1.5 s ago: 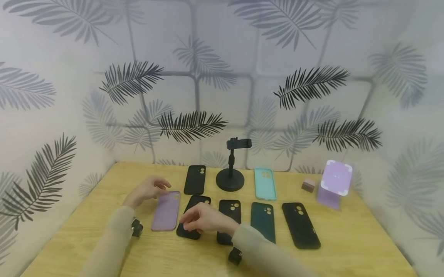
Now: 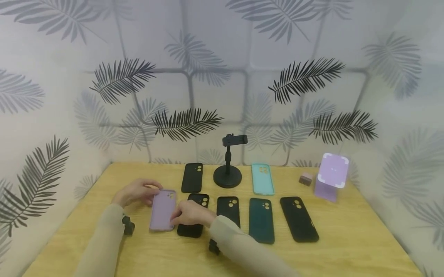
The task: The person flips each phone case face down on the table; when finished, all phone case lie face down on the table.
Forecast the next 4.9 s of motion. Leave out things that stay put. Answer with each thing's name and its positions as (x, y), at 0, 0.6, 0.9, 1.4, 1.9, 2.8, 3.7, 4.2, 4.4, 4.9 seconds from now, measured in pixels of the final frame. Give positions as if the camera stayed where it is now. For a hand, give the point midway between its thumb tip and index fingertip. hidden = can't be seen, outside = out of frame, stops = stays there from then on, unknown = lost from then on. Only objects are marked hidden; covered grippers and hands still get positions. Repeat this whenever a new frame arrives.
left hand: (167, 186) (171, 180) (174, 179) (175, 182) (174, 187) (174, 193) (172, 193) (173, 190) (175, 182) (188, 175)
right hand: (177, 216) (167, 211) (166, 210) (171, 207) (174, 198) (175, 207) (187, 200) (198, 190) (204, 183) (207, 181)

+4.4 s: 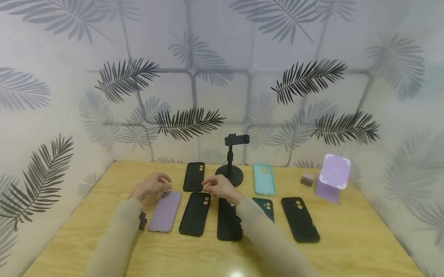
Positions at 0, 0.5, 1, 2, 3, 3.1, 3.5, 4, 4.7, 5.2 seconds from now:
left hand: (177, 181) (190, 175) (191, 175) (195, 166) (196, 175) (195, 176) (189, 178) (186, 177) (191, 178) (194, 189)
right hand: (206, 183) (209, 181) (204, 182) (201, 175) (206, 170) (206, 172) (206, 178) (207, 179) (209, 181) (212, 193)

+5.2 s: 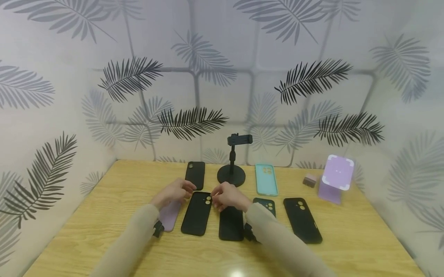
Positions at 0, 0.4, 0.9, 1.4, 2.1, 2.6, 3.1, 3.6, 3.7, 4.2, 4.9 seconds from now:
left hand: (196, 189) (198, 188) (198, 182) (203, 181) (205, 185) (202, 190) (199, 191) (197, 191) (197, 191) (201, 186) (218, 192)
right hand: (214, 192) (212, 193) (209, 194) (204, 191) (204, 191) (212, 188) (212, 190) (213, 192) (214, 192) (222, 189) (240, 196)

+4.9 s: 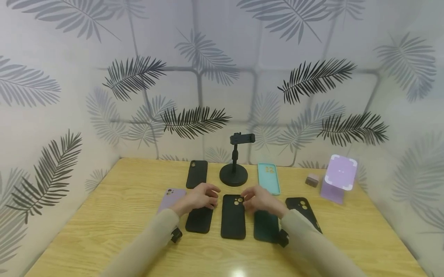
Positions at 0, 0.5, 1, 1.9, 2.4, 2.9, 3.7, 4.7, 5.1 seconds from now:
left hand: (220, 191) (226, 194) (227, 191) (233, 186) (233, 193) (230, 193) (229, 194) (248, 199) (254, 206)
right hand: (242, 195) (241, 197) (240, 197) (233, 191) (237, 187) (243, 192) (245, 195) (273, 206) (275, 211)

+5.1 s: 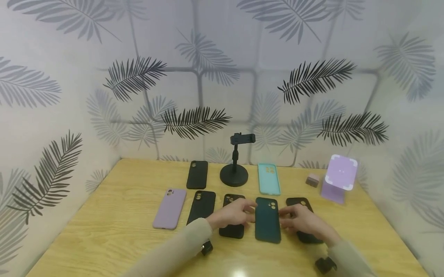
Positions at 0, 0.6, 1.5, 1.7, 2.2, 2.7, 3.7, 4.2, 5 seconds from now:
left hand: (255, 206) (258, 203) (257, 200) (258, 200) (263, 198) (261, 204) (258, 203) (257, 202) (260, 184)
right hand: (275, 211) (275, 210) (271, 208) (270, 208) (264, 203) (271, 197) (273, 206) (275, 206) (277, 185)

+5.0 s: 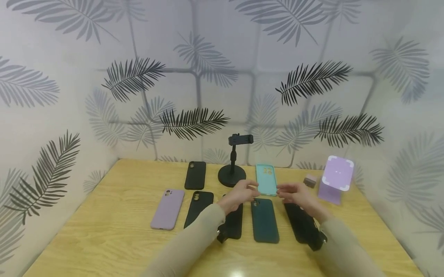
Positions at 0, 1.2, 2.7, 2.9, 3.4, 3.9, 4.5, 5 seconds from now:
left hand: (258, 185) (258, 180) (263, 182) (261, 183) (258, 183) (259, 181) (278, 199) (284, 209)
right hand: (275, 186) (272, 183) (269, 175) (272, 175) (275, 182) (277, 179) (291, 195) (303, 209)

